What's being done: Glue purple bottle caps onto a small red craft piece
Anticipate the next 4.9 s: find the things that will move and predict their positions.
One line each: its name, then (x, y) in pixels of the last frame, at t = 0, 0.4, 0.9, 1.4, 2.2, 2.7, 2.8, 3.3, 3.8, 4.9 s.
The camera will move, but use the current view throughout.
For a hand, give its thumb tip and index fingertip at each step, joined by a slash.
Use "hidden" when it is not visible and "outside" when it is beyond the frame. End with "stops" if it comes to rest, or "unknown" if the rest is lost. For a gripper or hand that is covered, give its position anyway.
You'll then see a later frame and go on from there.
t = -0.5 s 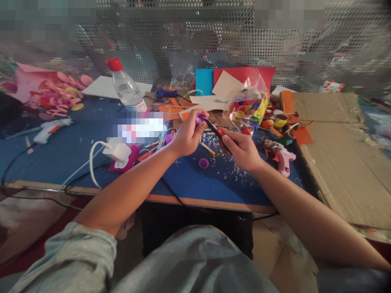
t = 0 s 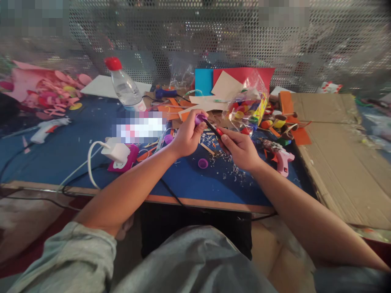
purple bottle cap: (200, 119) (199, 116) (205, 124) stops
left hand: (205, 124)/(206, 117) (205, 125)/(206, 109) (211, 133)/(213, 116) (213, 135)/(215, 119) (212, 135)/(215, 118) (213, 134)/(214, 116) (213, 133)/(214, 116) (212, 133)/(214, 115) (211, 134)/(213, 114) (209, 135)/(212, 120)
right hand: (221, 135)/(211, 130) (223, 134)/(214, 129) (227, 137)/(212, 138) (227, 139)/(212, 138) (226, 141)/(209, 138) (225, 139)/(210, 136) (225, 138)/(211, 136) (226, 136)/(215, 133) (224, 138)/(216, 130) (223, 137)/(218, 126)

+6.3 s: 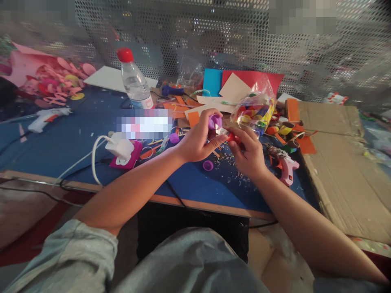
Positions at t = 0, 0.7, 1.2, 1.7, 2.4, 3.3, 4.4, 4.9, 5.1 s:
left hand: (225, 141)/(221, 114) (226, 140)/(219, 121) (225, 138)/(219, 124) (229, 139)/(220, 124) (230, 138)/(220, 125) (228, 141)/(218, 126) (228, 141)/(218, 124) (230, 139)/(219, 128) (230, 139)/(218, 130)

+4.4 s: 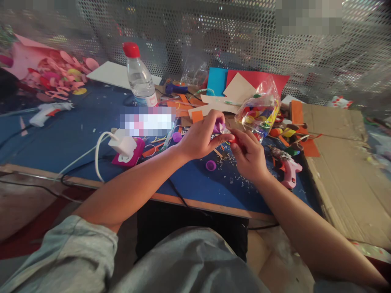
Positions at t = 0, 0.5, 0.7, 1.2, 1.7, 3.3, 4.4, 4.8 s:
purple bottle cap: (219, 126) (218, 127) (218, 128) (218, 125) (219, 125) (209, 119) (234, 133) (241, 129)
red and black utility knife: (233, 138) (233, 139) (233, 139) (233, 138) (233, 139) (239, 144) (256, 137) (264, 135)
left hand: (233, 141)/(224, 124) (236, 139)/(224, 127) (236, 139)/(223, 129) (234, 137)/(223, 118) (237, 141)/(225, 122) (213, 118)/(217, 120) (227, 117)/(224, 126) (220, 113)/(223, 124)
right hand: (230, 143)/(226, 129) (230, 144)/(226, 129) (230, 144)/(226, 130) (230, 144)/(226, 129) (230, 143)/(226, 129) (226, 144)/(227, 137) (234, 137)/(236, 139) (246, 130)/(242, 134)

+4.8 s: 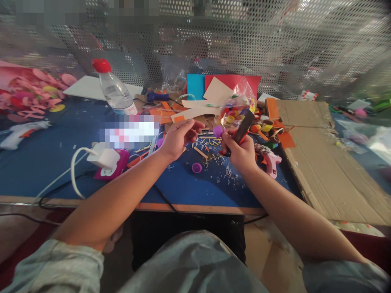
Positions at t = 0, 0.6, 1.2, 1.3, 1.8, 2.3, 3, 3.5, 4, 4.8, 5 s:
purple bottle cap: (218, 131) (218, 131) (217, 131) (213, 134) (209, 138) (210, 138) (211, 137) (212, 136) (212, 135) (210, 131) (205, 127)
red and black utility knife: (239, 134) (240, 133) (240, 133) (235, 135) (232, 137) (234, 135) (234, 140) (234, 136) (235, 137) (236, 137) (230, 138)
left hand: (197, 119)/(202, 128) (210, 135)/(201, 135) (209, 131)/(204, 125) (212, 137)/(208, 125) (214, 145)/(212, 134) (217, 146)/(215, 134) (218, 147)/(216, 134) (218, 144)/(216, 133) (217, 144)/(216, 130) (215, 140)/(210, 129) (211, 134)/(204, 123)
right hand: (222, 132)/(221, 136) (223, 131)/(223, 135) (219, 133)/(221, 136) (213, 138)/(217, 139) (210, 140)/(215, 141) (218, 135)/(219, 139) (209, 145)/(215, 144) (212, 143)/(218, 142) (212, 141)/(217, 141) (216, 137)/(217, 133) (220, 138)/(219, 133)

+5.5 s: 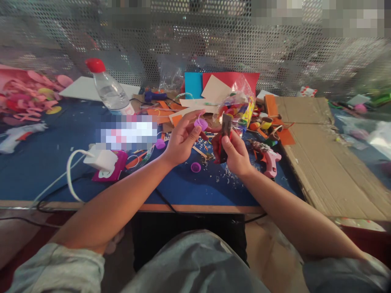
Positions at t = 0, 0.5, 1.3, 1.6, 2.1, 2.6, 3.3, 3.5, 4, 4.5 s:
purple bottle cap: (201, 125) (209, 133) (211, 135) (208, 135) (208, 137) (207, 138) (211, 142) (211, 141) (208, 141) (207, 139)
red and black utility knife: (225, 136) (228, 137) (229, 138) (233, 137) (233, 137) (233, 135) (223, 138) (223, 139) (227, 138) (227, 134)
left hand: (202, 129)/(206, 112) (213, 140)/(216, 127) (212, 141)/(218, 133) (213, 141)/(213, 134) (213, 141)/(209, 141) (215, 142)/(209, 143) (210, 143)/(207, 148) (210, 143)/(207, 148) (213, 139)/(206, 143) (212, 135)/(206, 141)
right hand: (223, 137)/(212, 135) (211, 140)/(212, 137) (208, 142)/(212, 141) (209, 139)/(212, 140) (208, 140)/(212, 141) (209, 139)/(211, 138) (203, 148)/(213, 147) (203, 148)/(213, 148) (204, 146)/(211, 144) (221, 136)/(212, 137)

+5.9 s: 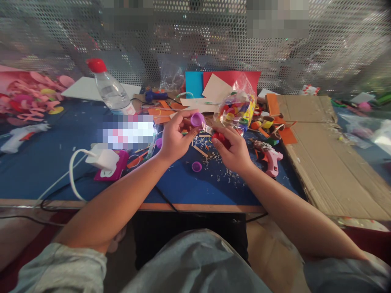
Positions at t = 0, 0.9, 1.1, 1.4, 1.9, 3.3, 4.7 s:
purple bottle cap: (197, 120) (200, 125) (202, 126) (202, 127) (202, 126) (203, 126) (200, 128)
left hand: (204, 127)/(198, 113) (209, 137)/(201, 120) (210, 139)/(202, 121) (211, 139)/(203, 122) (211, 138)/(204, 121) (208, 136)/(208, 118) (206, 134)/(206, 126)

